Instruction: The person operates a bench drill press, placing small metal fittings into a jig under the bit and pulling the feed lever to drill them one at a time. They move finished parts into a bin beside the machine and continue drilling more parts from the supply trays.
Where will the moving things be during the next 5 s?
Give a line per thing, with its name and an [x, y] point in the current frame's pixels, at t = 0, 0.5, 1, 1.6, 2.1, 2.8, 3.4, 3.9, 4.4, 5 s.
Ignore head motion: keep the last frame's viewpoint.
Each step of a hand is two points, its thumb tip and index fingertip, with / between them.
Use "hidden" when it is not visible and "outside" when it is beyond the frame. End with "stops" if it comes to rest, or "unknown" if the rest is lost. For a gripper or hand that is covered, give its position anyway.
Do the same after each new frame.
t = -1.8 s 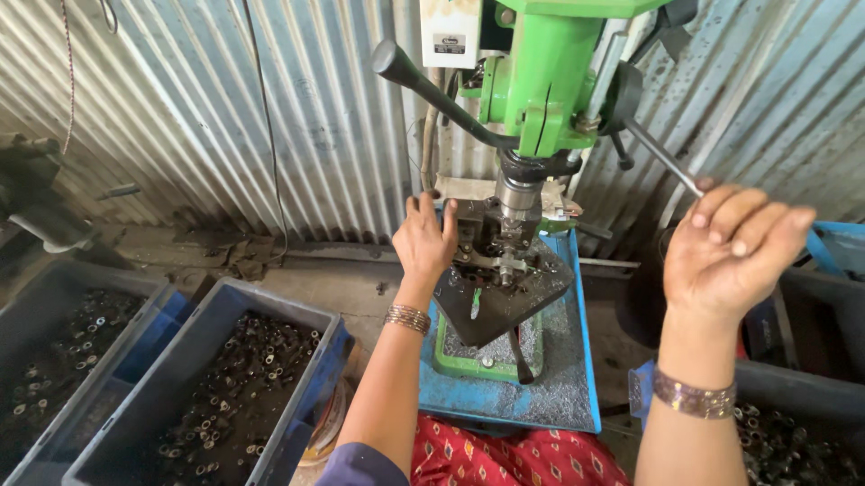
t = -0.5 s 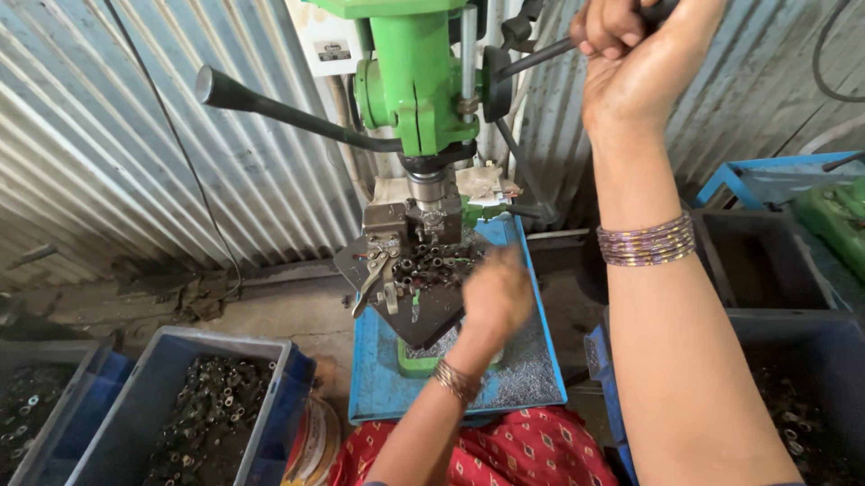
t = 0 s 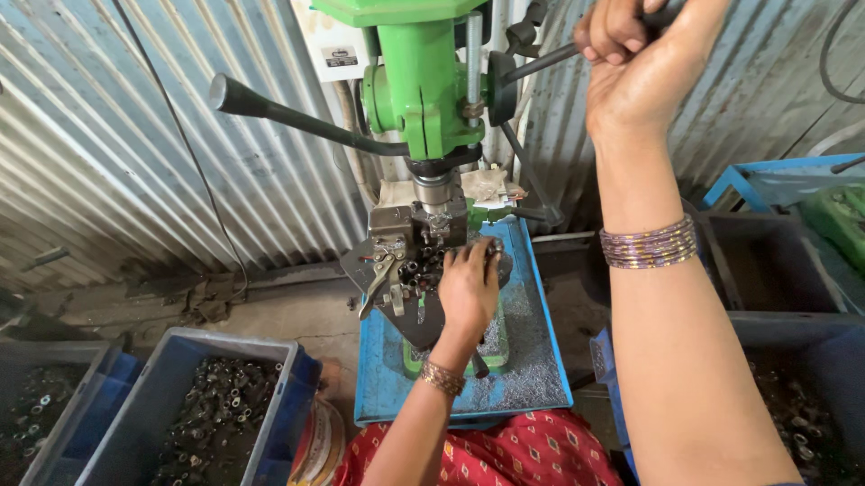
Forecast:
drill press feed lever: [547, 61] [555, 58] [562, 54] [573, 52] [570, 89] [574, 98] [571, 102] [569, 105] stops
metal toggle clamp: [383, 278] [383, 278] [383, 278] [413, 266] [425, 264] stops
left hand: [492, 262]/[487, 242] [439, 252]/[431, 245] [442, 243]/[448, 246] [384, 220]/[358, 206] [393, 210]/[385, 208] stops
right hand: outside/[651, 32] outside/[666, 49] outside/[675, 61] outside/[682, 27] [735, 79]/[656, 129] [711, 120]/[641, 162] [720, 130]/[647, 170] [715, 136]/[644, 176] [715, 145]/[644, 184] [712, 147]/[642, 189]

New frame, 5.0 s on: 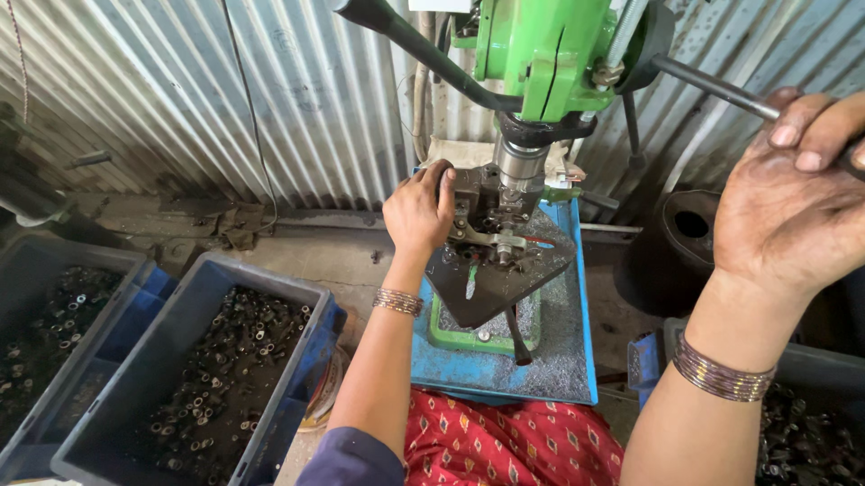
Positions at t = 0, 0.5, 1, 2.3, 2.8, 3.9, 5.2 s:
drill press feed lever: [719, 88] [715, 90] [715, 94] [709, 100] [707, 102] [731, 35] [708, 18]
metal toggle clamp: [474, 235] [474, 236] [474, 236] [474, 236] [474, 235] [438, 232] [438, 243]
left hand: [450, 172]/[446, 164] [451, 171]/[447, 165] [451, 171]/[447, 165] [451, 171]/[446, 165] [451, 170]/[446, 164] [429, 218]/[416, 211] [528, 292]/[529, 252]
right hand: outside/[784, 199] outside/[781, 200] outside/[779, 204] outside/[782, 212] outside/[783, 216] outside outside

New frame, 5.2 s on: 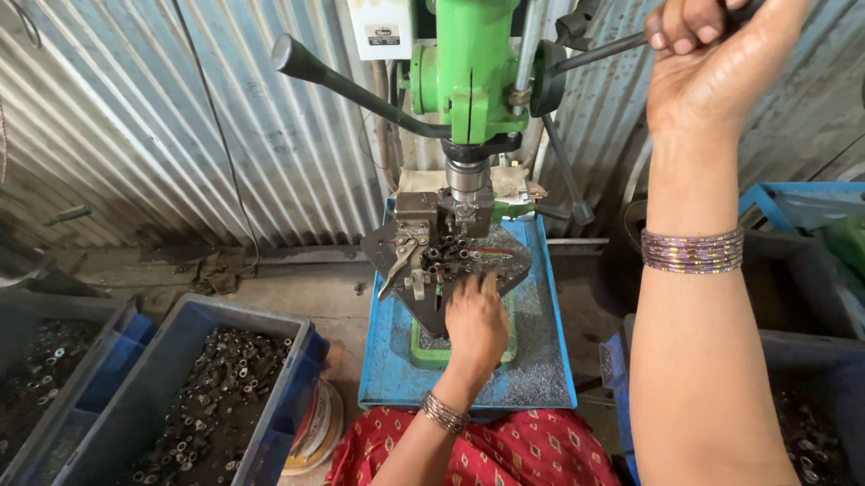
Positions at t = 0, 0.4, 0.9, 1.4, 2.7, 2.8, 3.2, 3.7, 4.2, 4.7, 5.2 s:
drill press feed lever: [604, 51] [608, 50] [609, 52] [614, 50] [615, 92] [614, 93] [614, 96] [616, 100] [616, 103] stops
metal toggle clamp: [407, 265] [407, 265] [407, 265] [407, 265] [442, 254] stops
small dark metal fitting: hidden [483, 261] [460, 245] [462, 238] stops
left hand: [496, 303]/[493, 265] [503, 278]/[502, 258] [464, 243]/[459, 237] [460, 264]/[454, 243] [413, 197]/[405, 186] stops
right hand: outside/[727, 41] outside/[734, 39] outside/[737, 40] outside/[742, 45] [794, 105]/[719, 154] [794, 110]/[718, 157] [785, 116]/[714, 164] [783, 127]/[711, 172] [780, 131]/[710, 177] [780, 137]/[707, 182] [778, 143]/[706, 187]

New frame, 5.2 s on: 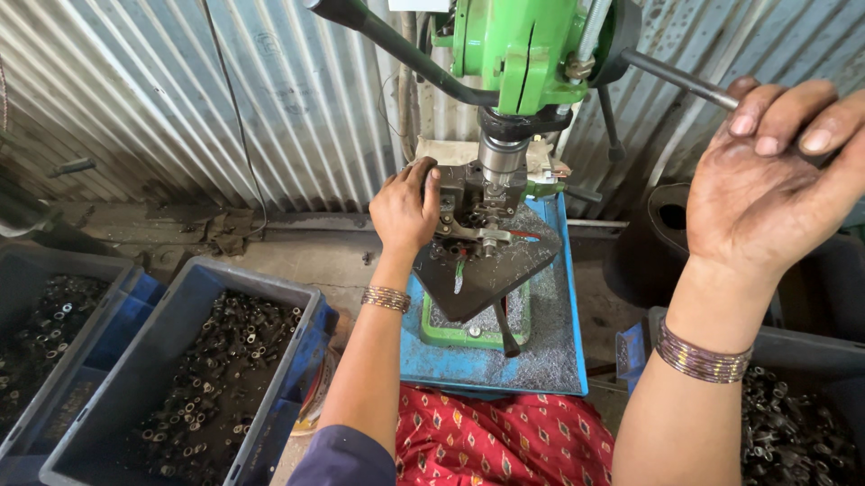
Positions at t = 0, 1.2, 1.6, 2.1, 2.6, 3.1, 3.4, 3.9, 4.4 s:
drill press feed lever: [684, 80] [681, 85] [679, 86] [678, 88] [678, 91] [674, 95] [662, 114] [705, 5] [694, 6]
metal toggle clamp: [461, 232] hidden [461, 231] [461, 232] [461, 232] [461, 231] [463, 230] [429, 237] [427, 243]
right hand: outside/[781, 179] outside/[773, 193] outside/[772, 194] outside/[769, 196] outside/[769, 200] [864, 165]/[765, 209] [819, 188]/[733, 224] outside/[847, 19] outside/[848, 10]

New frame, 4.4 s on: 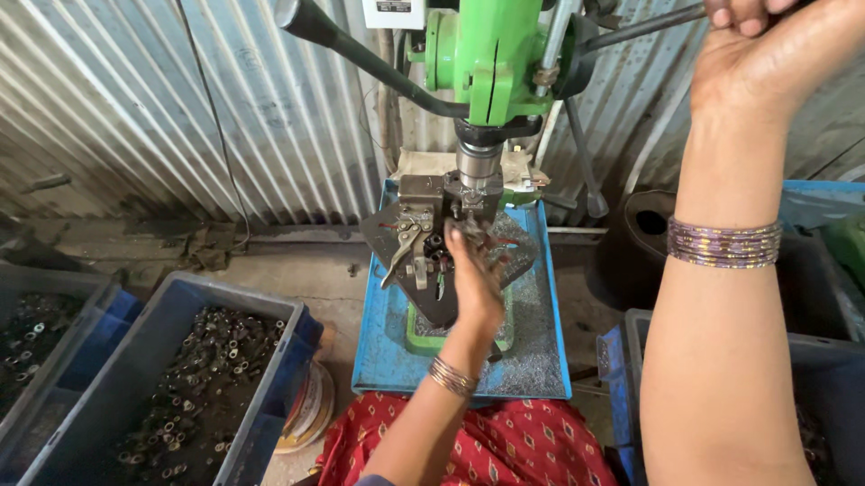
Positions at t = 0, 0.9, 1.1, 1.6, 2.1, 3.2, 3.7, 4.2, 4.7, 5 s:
drill press feed lever: [651, 24] [639, 29] [641, 28] [642, 30] [646, 28] [652, 75] [649, 82] [647, 85] stops
metal toggle clamp: [409, 252] [409, 252] [409, 252] [409, 252] [409, 252] [444, 239] stops
small dark metal fitting: hidden hidden [482, 257] [467, 233] [471, 226] stops
left hand: [455, 234]/[454, 217] [489, 288]/[488, 257] [509, 278]/[500, 261] [468, 238]/[471, 229] [471, 249]/[469, 227] [418, 182]/[405, 169] [414, 181]/[405, 169] stops
right hand: outside/[788, 28] outside/[768, 41] outside/[772, 34] outside/[773, 42] outside/[782, 43] [807, 105]/[745, 155] [806, 123]/[738, 169] [802, 132]/[733, 177] [803, 138]/[731, 182] [803, 142]/[729, 185]

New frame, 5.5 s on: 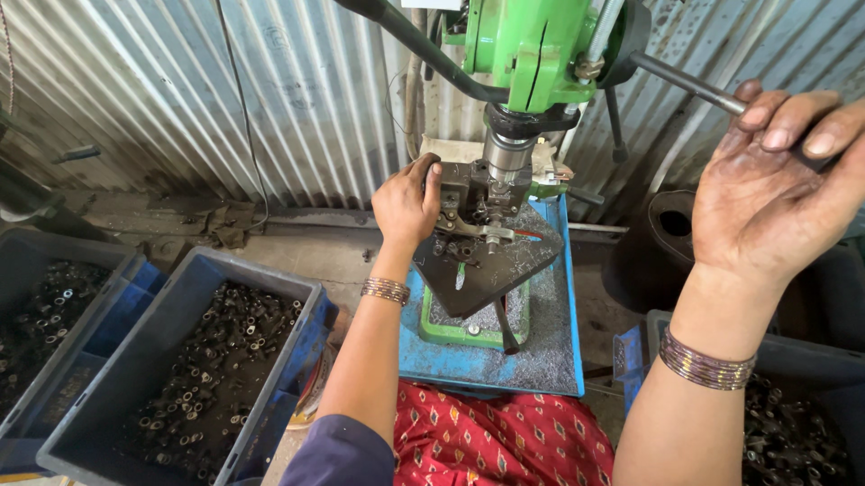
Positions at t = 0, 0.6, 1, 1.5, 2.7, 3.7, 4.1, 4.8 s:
drill press feed lever: [691, 84] [691, 86] [690, 88] [690, 91] [670, 119] [740, 11] [726, 11] [710, 14]
metal toggle clamp: [464, 229] [464, 229] [465, 228] [465, 229] [467, 226] [458, 225] [436, 239] [432, 240]
small dark metal fitting: [496, 217] [496, 217] [496, 217] [496, 217] [496, 217] [496, 217] [496, 217] [684, 296]
left hand: [436, 164]/[431, 155] [437, 164]/[433, 158] [438, 165]/[434, 157] [437, 165]/[433, 157] [440, 165]/[432, 155] [419, 188]/[404, 221] [417, 239]/[404, 223] [615, 299]/[613, 265]
right hand: outside/[775, 191] [863, 157]/[771, 198] [864, 160]/[768, 202] [864, 164]/[766, 206] [828, 196]/[736, 231] outside outside outside/[854, 29]

